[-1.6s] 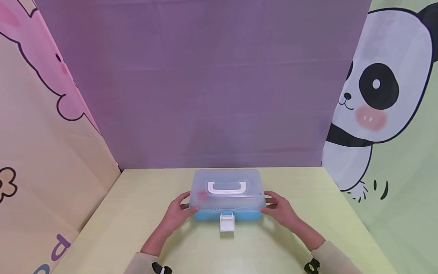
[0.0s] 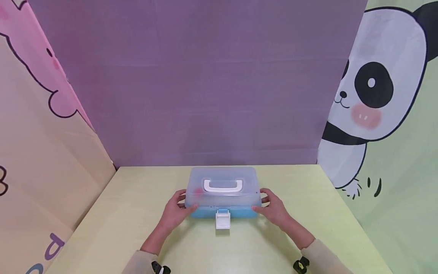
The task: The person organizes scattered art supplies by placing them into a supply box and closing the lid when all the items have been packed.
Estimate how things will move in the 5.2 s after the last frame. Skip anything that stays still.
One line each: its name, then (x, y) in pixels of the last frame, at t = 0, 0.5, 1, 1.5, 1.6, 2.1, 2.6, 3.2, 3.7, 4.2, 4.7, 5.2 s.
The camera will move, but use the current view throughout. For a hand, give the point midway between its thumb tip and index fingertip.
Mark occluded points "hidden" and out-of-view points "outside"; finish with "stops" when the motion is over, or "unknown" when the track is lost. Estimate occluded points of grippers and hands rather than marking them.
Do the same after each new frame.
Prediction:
right hand: (249, 198) (247, 196) (223, 223) (221, 225) (221, 225) (220, 221) (219, 211) (220, 204) (220, 208) stops

